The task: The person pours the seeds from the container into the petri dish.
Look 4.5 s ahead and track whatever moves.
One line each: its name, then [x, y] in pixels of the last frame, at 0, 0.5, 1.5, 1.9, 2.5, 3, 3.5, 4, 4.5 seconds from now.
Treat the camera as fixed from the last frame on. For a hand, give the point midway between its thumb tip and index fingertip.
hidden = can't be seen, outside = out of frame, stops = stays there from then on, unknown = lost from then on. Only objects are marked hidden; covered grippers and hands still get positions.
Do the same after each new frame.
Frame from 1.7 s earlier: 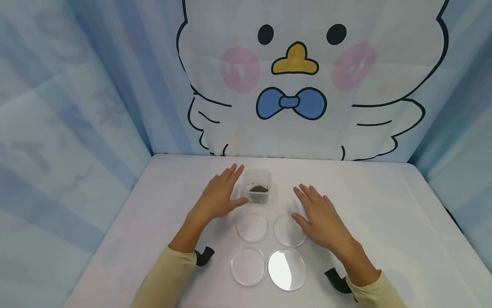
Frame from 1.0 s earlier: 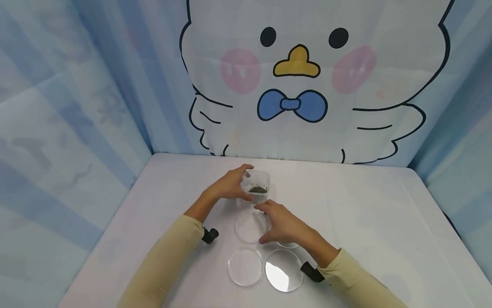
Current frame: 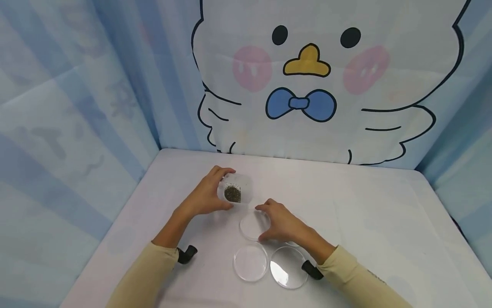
clear square plastic seed container: [235, 190] [232, 195] [240, 200] [243, 202] [246, 204] [248, 207] [249, 209] [249, 211] [250, 213]
left hand: [236, 187] [234, 194] [241, 199] [244, 201] [247, 203] [251, 204] [253, 203] stops

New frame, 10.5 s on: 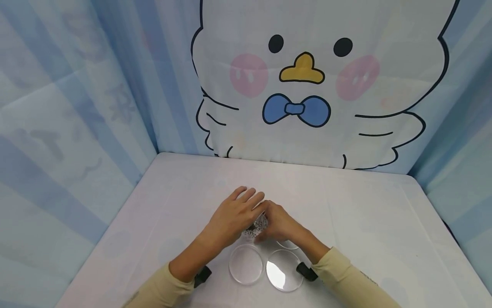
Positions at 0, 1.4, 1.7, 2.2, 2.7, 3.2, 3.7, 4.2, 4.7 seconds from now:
left hand: [256, 208] [232, 192] [230, 188] [228, 190] [227, 187] [236, 195] [247, 221] [251, 225] [252, 224]
right hand: [257, 223] [257, 225] [257, 225] [257, 225] [258, 224] [271, 214] [294, 228] stops

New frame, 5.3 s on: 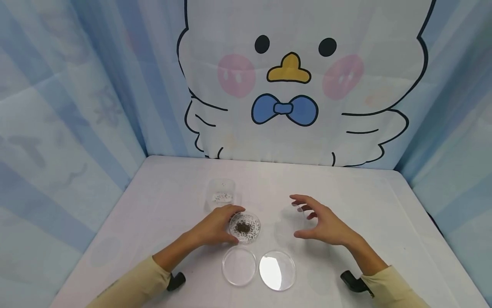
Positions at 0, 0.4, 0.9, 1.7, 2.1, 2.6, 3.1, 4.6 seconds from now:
clear round petri dish lid: [300, 219] [295, 213] [281, 211] [243, 223] [241, 226] stops
left hand: [243, 225] [243, 225] [243, 225] [229, 223] [220, 224] [220, 220] [217, 211] [217, 189]
right hand: [292, 214] [291, 207] [280, 211] [242, 222] [235, 227] [236, 228] [235, 229] [240, 247]

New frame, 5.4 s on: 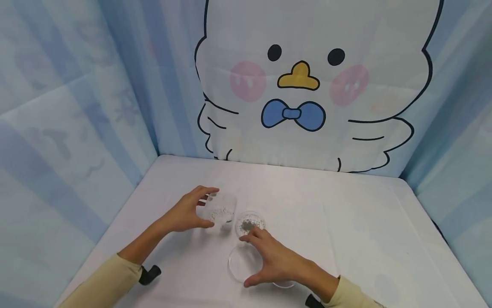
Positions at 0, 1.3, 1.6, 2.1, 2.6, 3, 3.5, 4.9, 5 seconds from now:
clear square plastic seed container: [219, 210] [216, 231] [218, 235] [224, 237] [226, 238] [229, 239] [232, 243] [235, 251] [235, 251]
left hand: [219, 206] [219, 225] [220, 230] [225, 234] [227, 237] [230, 237] [231, 239] [240, 242] [240, 241]

